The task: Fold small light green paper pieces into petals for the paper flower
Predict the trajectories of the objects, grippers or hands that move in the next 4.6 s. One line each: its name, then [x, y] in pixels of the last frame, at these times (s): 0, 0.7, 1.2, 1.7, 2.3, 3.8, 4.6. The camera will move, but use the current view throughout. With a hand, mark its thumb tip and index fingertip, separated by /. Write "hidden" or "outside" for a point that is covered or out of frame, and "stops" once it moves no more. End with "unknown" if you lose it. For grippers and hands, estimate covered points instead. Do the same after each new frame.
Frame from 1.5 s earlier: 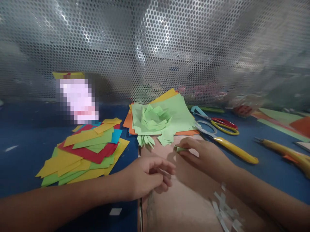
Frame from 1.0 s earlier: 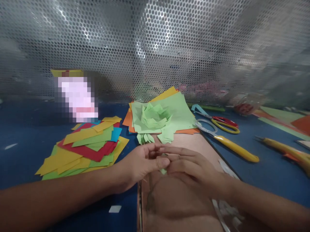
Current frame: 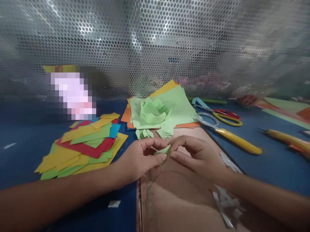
small light green paper square: [164, 153] [157, 138] [160, 140] [158, 137] [161, 145] [164, 152] [166, 152]
left hand: [169, 157]/[169, 152] [158, 137]/[156, 135] [161, 142]/[158, 136] [160, 138]/[157, 135] [164, 144]/[156, 138] [167, 154]/[161, 149] [166, 157]/[165, 154]
right hand: [171, 153]/[172, 155] [179, 172]/[181, 181] [169, 161]/[164, 160] [168, 183]/[161, 183] [172, 150]/[169, 141] [167, 153]/[168, 152] [166, 150]/[173, 154]

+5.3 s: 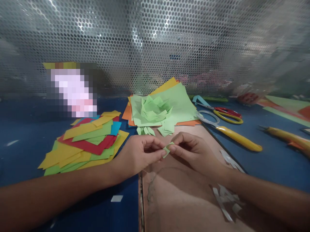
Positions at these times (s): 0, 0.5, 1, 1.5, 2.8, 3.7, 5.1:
small light green paper square: [168, 149] [170, 148] [170, 146] [169, 150] [165, 147] [160, 144] [165, 144]
left hand: [167, 153]/[166, 150] [167, 152]/[163, 152] [169, 153]/[163, 152] [171, 156]/[165, 151] [168, 151]/[160, 149] [163, 155]/[163, 150] [167, 149]/[166, 144]
right hand: [168, 146]/[175, 151] [168, 150]/[173, 152] [168, 151]/[175, 157] [172, 147]/[175, 159] [167, 150]/[170, 156] [172, 149]/[167, 144] [170, 153]/[166, 152]

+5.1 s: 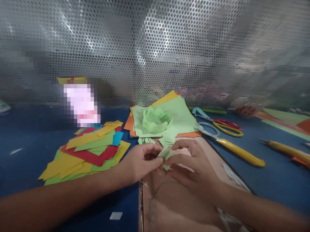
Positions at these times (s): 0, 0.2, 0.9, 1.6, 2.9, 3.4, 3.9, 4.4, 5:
small light green paper square: [166, 156] [165, 153] [167, 163] stops
left hand: [168, 162]/[167, 156] [167, 161]/[167, 156] [160, 170]/[164, 175] [160, 173]/[162, 176] [160, 176]/[165, 177] [161, 175]/[168, 177] [161, 176]/[164, 179] stops
right hand: [171, 166]/[167, 164] [172, 161]/[169, 162] [170, 171]/[167, 175] [172, 168]/[172, 171] [171, 167]/[173, 171] [173, 169]/[168, 170] [175, 176]/[169, 177] [176, 175]/[169, 176] [177, 170]/[168, 171]

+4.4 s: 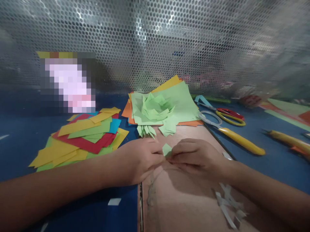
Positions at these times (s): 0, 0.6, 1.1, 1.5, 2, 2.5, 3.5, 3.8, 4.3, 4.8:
left hand: [160, 165]/[163, 166] [160, 165]/[164, 166] [158, 164]/[163, 167] [157, 160]/[163, 166] [158, 160]/[168, 162] [157, 161]/[169, 162] [157, 160]/[167, 165] stops
right hand: [176, 163]/[169, 164] [178, 158]/[168, 159] [181, 163]/[171, 164] [180, 160]/[171, 159] [178, 157]/[168, 158] [174, 157]/[169, 159] [175, 155]/[172, 159] [175, 155]/[172, 158] [174, 155]/[173, 157] [174, 156]/[169, 154]

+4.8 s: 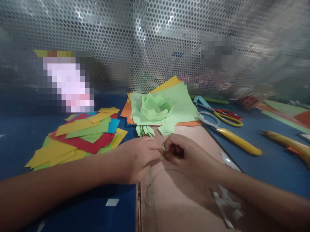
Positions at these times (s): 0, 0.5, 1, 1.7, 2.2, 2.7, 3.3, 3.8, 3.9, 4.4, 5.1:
small light green paper square: [164, 150] [165, 147] [164, 150] [165, 150] [166, 151] [168, 151] [168, 154] [170, 158] [170, 159] [172, 160] [173, 162]
left hand: [154, 162]/[164, 165] [153, 164]/[167, 165] [151, 162]/[163, 167] [157, 169]/[168, 164] [155, 168]/[168, 164] [156, 168]/[168, 164] [158, 170]/[163, 167] [159, 168]/[163, 161] [160, 168]/[166, 160] [159, 170]/[166, 162] [154, 172]/[165, 165]
right hand: [172, 156]/[167, 155] [171, 156]/[170, 156] [171, 155]/[170, 156] [172, 155]/[170, 153] [172, 154]/[169, 152] [180, 152]/[172, 145] [174, 149]/[166, 150] [172, 153]/[165, 153] [172, 153]/[165, 155] [174, 153]/[168, 154] [172, 154]/[169, 158]

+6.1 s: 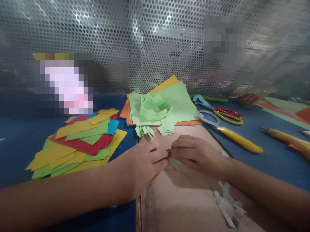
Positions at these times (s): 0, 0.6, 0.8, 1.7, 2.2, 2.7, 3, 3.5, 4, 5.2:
right hand: [177, 154]/[168, 158] [178, 151]/[174, 157] [175, 148]/[173, 152] [176, 156]/[171, 157] [177, 157]/[171, 158] [175, 157]/[171, 160] [174, 156]/[169, 161] [175, 157]/[168, 161] [176, 158]/[168, 162] [184, 162]/[179, 170]

